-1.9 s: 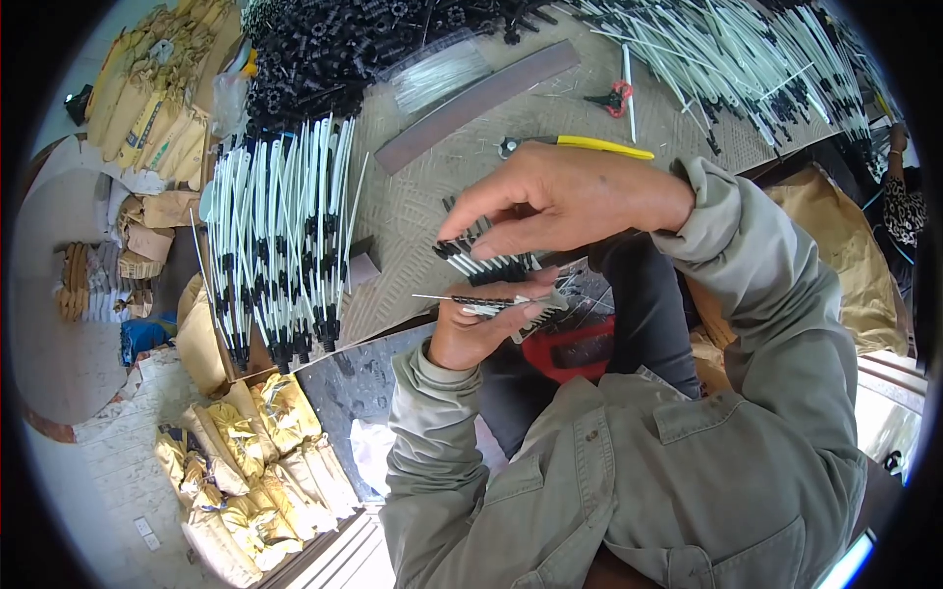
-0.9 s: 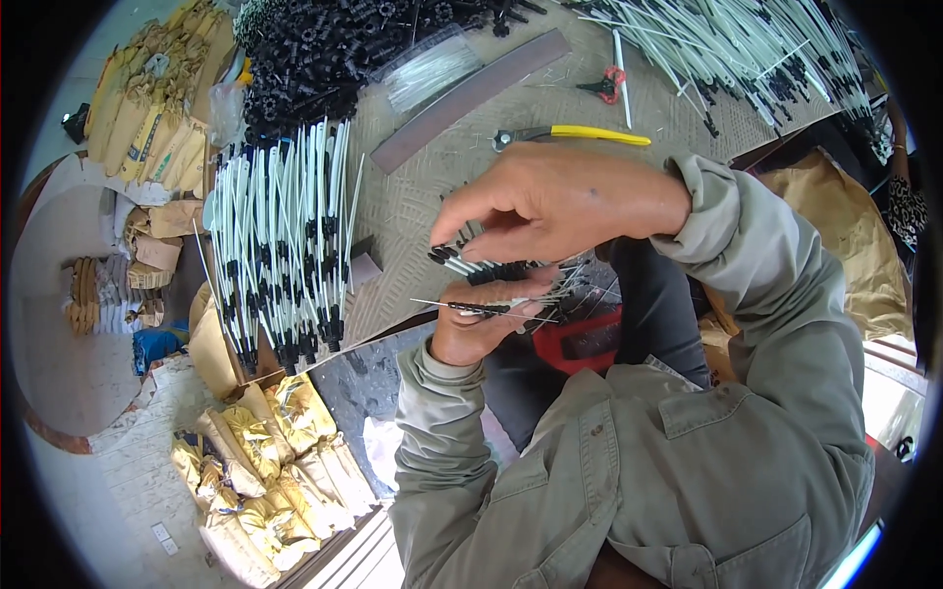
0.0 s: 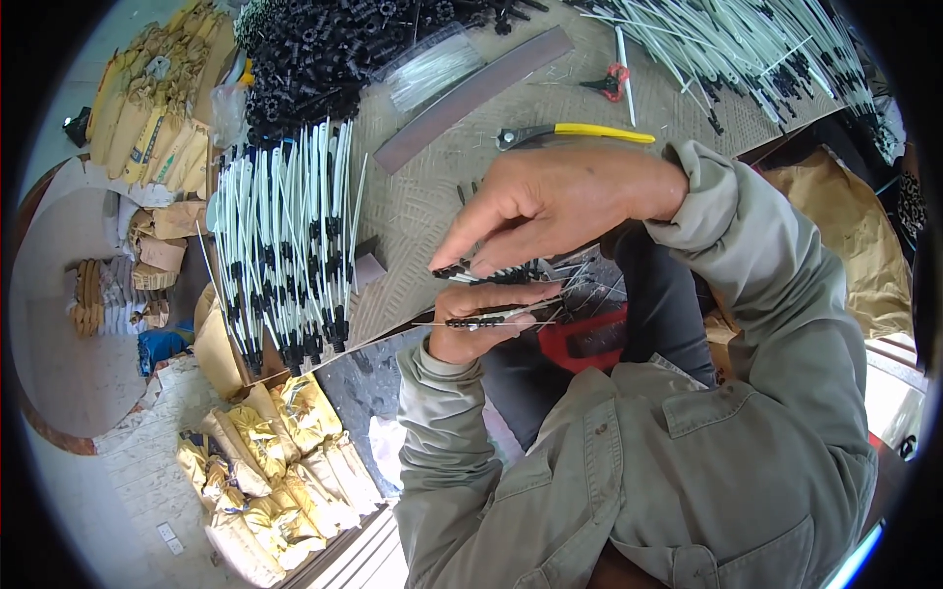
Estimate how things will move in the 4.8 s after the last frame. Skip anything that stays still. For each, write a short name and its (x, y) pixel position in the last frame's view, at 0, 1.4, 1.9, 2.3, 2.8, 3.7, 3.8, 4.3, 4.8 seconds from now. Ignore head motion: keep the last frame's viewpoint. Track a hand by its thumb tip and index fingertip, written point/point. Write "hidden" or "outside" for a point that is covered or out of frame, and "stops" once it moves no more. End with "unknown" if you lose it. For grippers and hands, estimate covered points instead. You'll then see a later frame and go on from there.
bundle of white umbrella ribs with black joints: (498, 287) (514, 287) (519, 297) (528, 284) (534, 282) stops
left hand: (529, 322)/(540, 298) (551, 341)/(559, 305) (485, 383)/(466, 304) (509, 312)/(530, 240) (507, 306)/(530, 233) (512, 302)/(525, 235) stops
right hand: (486, 278)/(450, 263) (523, 281)/(476, 247) (489, 235)/(450, 193) (440, 146)/(434, 148) (432, 60)/(430, 60) (529, 173)/(516, 170) (525, 174)/(509, 171) (534, 171)/(529, 164) (519, 178)/(506, 169)

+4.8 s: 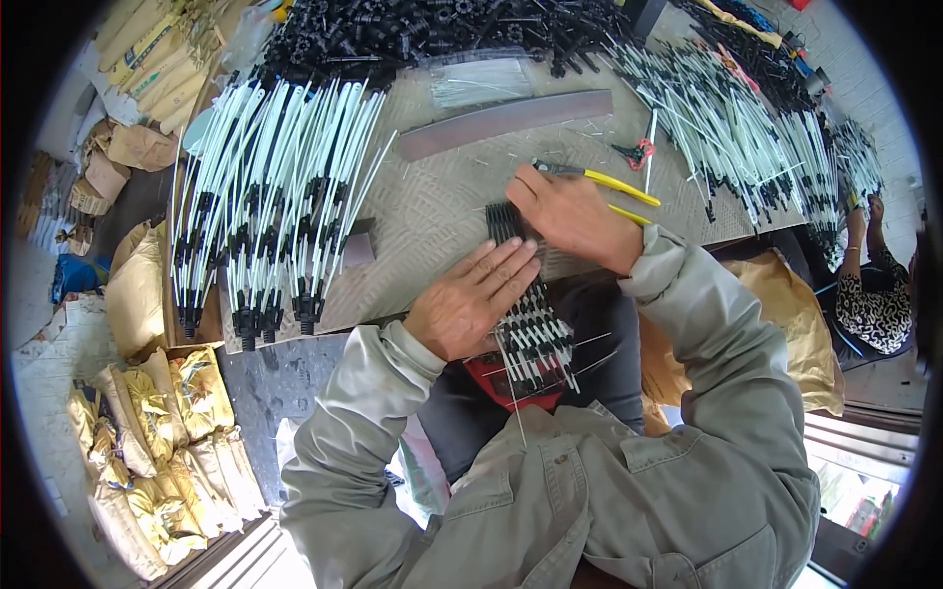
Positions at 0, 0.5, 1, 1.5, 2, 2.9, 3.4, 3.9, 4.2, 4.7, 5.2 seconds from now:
bundle of white umbrella ribs with black joints: (526, 312) (524, 305) (527, 296) (524, 266) (514, 291) (525, 286) (644, 357) (637, 361) (639, 353) (645, 357) (653, 396)
thin metal tie wire: hidden hidden hidden hidden hidden hidden hidden (657, 297) (648, 304) (654, 309) (667, 352)
left hand: (492, 331)/(538, 264) (519, 341)/(544, 267) (527, 326)/(541, 266) (537, 304)/(530, 252) (522, 318)/(534, 267) (528, 314)/(527, 255) (608, 380)/(614, 340) (583, 375)/(584, 350) (428, 37)/(431, 19) outside (603, 333)/(615, 310)
right hand: (536, 208)/(530, 195) (585, 269)/(573, 253) (542, 361)/(536, 348) (585, 332)/(577, 314) (518, 394)/(489, 360) (534, 332)/(541, 254) (638, 393)/(622, 370) (630, 340)/(614, 326) (632, 341)/(615, 329) (640, 347)/(622, 347) (641, 398)/(628, 370)

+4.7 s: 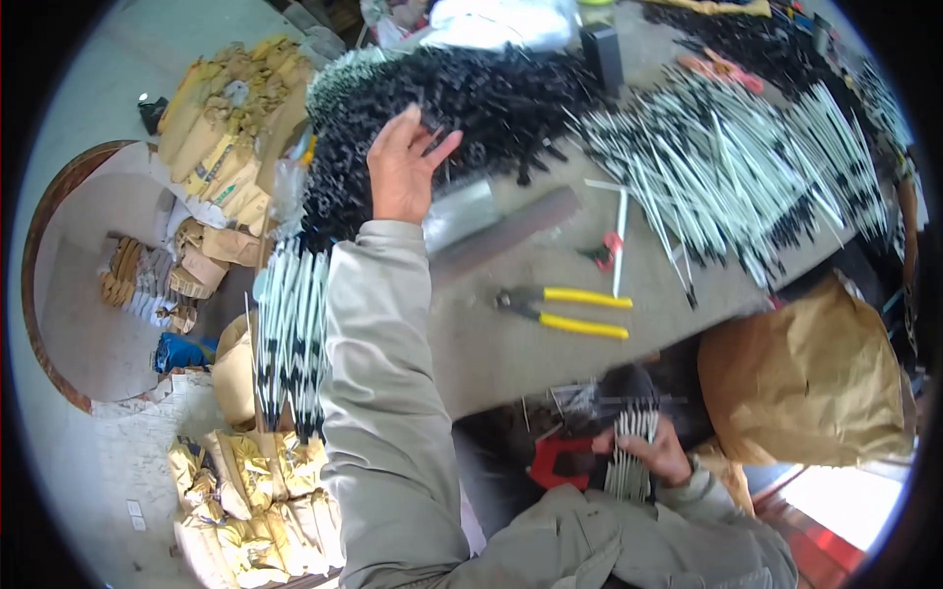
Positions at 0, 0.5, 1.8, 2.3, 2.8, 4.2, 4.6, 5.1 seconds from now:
bundle of white umbrella ribs with black joints: (631, 449) (621, 491) (603, 491) (606, 491) (607, 492) (598, 503) (592, 499) (590, 502)
black plastic umbrella hub: hidden (579, 434) (560, 438) (562, 444) (570, 452) (562, 468) (555, 467) (553, 481)
thin metal tie wire: (642, 399) (634, 450) (605, 445) (607, 451) (609, 457) (594, 480) (572, 477) (579, 477)
left hand: (407, 122)/(420, 121) (555, 438)/(576, 413) (544, 447)/(557, 418) (569, 470)/(553, 432) (569, 477)/(558, 436) (555, 484)/(559, 449) (549, 482)/(555, 448) (547, 496)/(559, 461)
right hand: (621, 441)/(609, 439) (604, 493)/(592, 468) (587, 486)/(573, 464) (589, 493)/(579, 455) (587, 493)/(582, 468) (631, 464)/(626, 459) (586, 503)/(597, 459) (578, 504)/(573, 471)

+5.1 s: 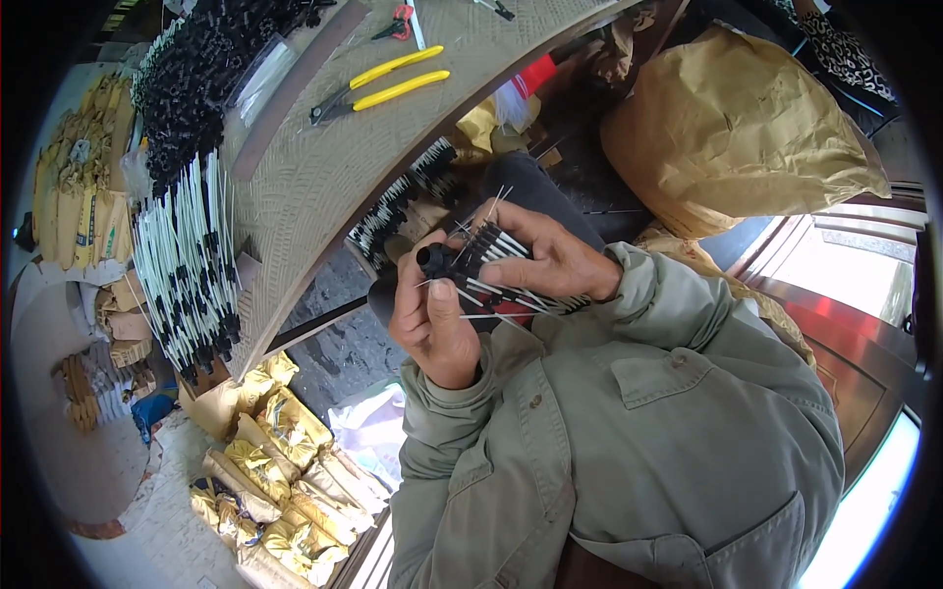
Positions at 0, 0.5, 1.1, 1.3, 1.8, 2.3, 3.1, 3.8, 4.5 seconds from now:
bundle of white umbrella ribs with black joints: (501, 272) (512, 292) (512, 301) (512, 302) (514, 305) (542, 330) (490, 258) (461, 254) (459, 257)
black plastic umbrella hub: (438, 261) (446, 288) (445, 303) (447, 309) (463, 320) (511, 350) (443, 262) (403, 256) (403, 262)
thin metal tie wire: (469, 244) (470, 260) (477, 269) (470, 267) (493, 284) hidden hidden (432, 244) (426, 251)
left hand: (435, 279)/(438, 238) (434, 310)/(443, 257) (450, 325)/(444, 278) (441, 325)/(442, 279) (463, 333)/(467, 292) (493, 374)/(509, 325) (453, 282)/(436, 243) (417, 271)/(407, 241) (415, 270)/(411, 238)
right hand: (487, 280)/(460, 241) (494, 295)/(472, 269) (499, 307)/(490, 290) (495, 312)/(484, 296) (511, 326)/(500, 307) (547, 355)/(519, 341) (468, 300)/(486, 261) (461, 270)/(463, 251) (455, 277)/(451, 237)

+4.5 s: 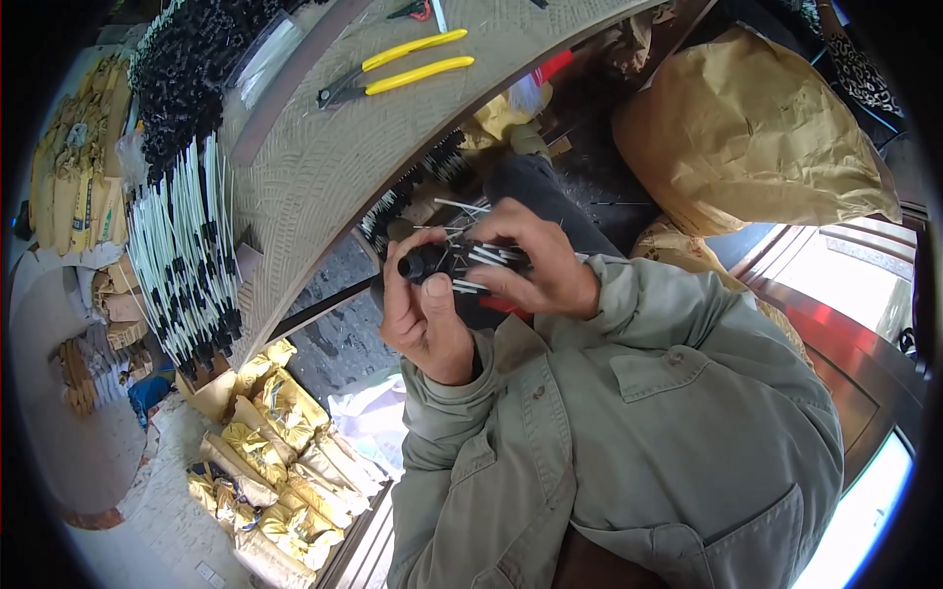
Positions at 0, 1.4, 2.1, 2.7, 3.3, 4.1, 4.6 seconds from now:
bundle of white umbrella ribs with black joints: (482, 262) (488, 276) (505, 304) (531, 287) (386, 398) (355, 399) (362, 401)
yellow-handled cutting pliers: (374, 75) (374, 75) (374, 75) (374, 75) (380, 62) (360, 344) (393, 333)
black plastic umbrella hub: (421, 265) (434, 298) (453, 318) (494, 316) (359, 422) (356, 403) (364, 404)
thin metal tie wire: (446, 253) (459, 279) (467, 293) (514, 288) hidden hidden hidden
left hand: (435, 275)/(429, 239) (467, 298)/(443, 259) (479, 317)/(453, 279) (535, 285)/(502, 282) (377, 393)/(350, 405) (368, 385)/(340, 391) (378, 389)/(345, 388)
right hand: (476, 282)/(473, 240) (513, 294)/(490, 273) (517, 293)/(511, 293) (552, 298)/(561, 284) (387, 77)/(393, 49) (355, 288)/(318, 331) (419, 300)/(388, 301)

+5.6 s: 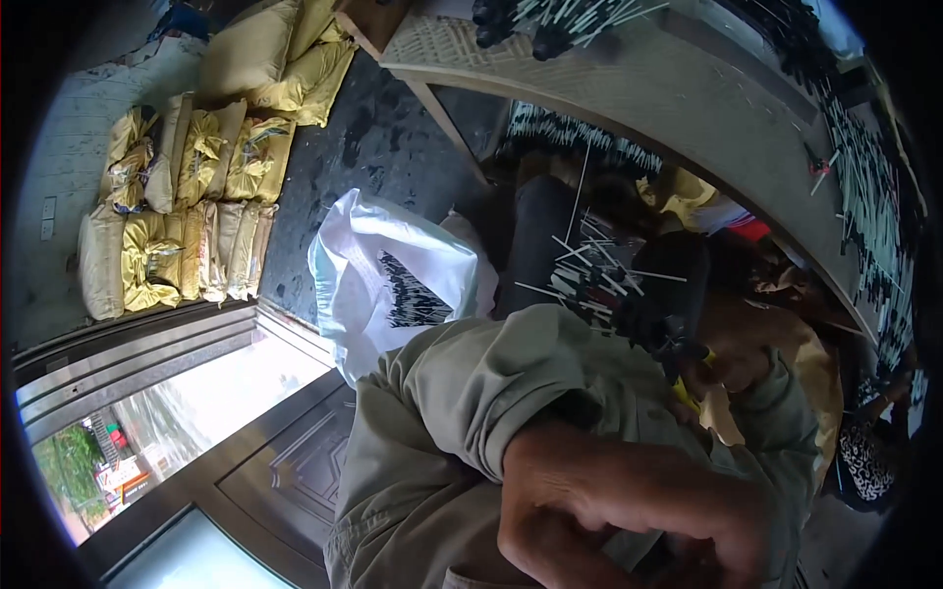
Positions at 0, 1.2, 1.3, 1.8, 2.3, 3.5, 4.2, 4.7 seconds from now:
bundle of white umbrella ribs with black joints: (604, 280) (642, 283) (641, 278) (633, 288) (641, 287) (639, 290) (600, 292) (523, 306)
yellow-handled cutting pliers: (690, 375) (719, 336) (717, 335) (709, 333) (710, 313) (681, 346) (651, 263) (644, 252)
black plastic umbrella hub: (653, 327) (604, 309) (604, 301) (618, 289) (632, 286) (627, 268) (571, 290) (381, 310)
left hand: outside (633, 380)/(649, 288) (630, 372)/(648, 283) (640, 355)/(665, 271) (657, 352)/(680, 281) (612, 352)/(682, 252) (626, 302)/(626, 247) (466, 334)/(433, 262)
right hand: (715, 373)/(688, 396) (700, 396)/(714, 319) (708, 395)/(708, 324) (718, 356)/(734, 301) (723, 335)/(726, 298) (685, 386)/(675, 405) (631, 285)/(627, 270) (622, 257)/(622, 261)

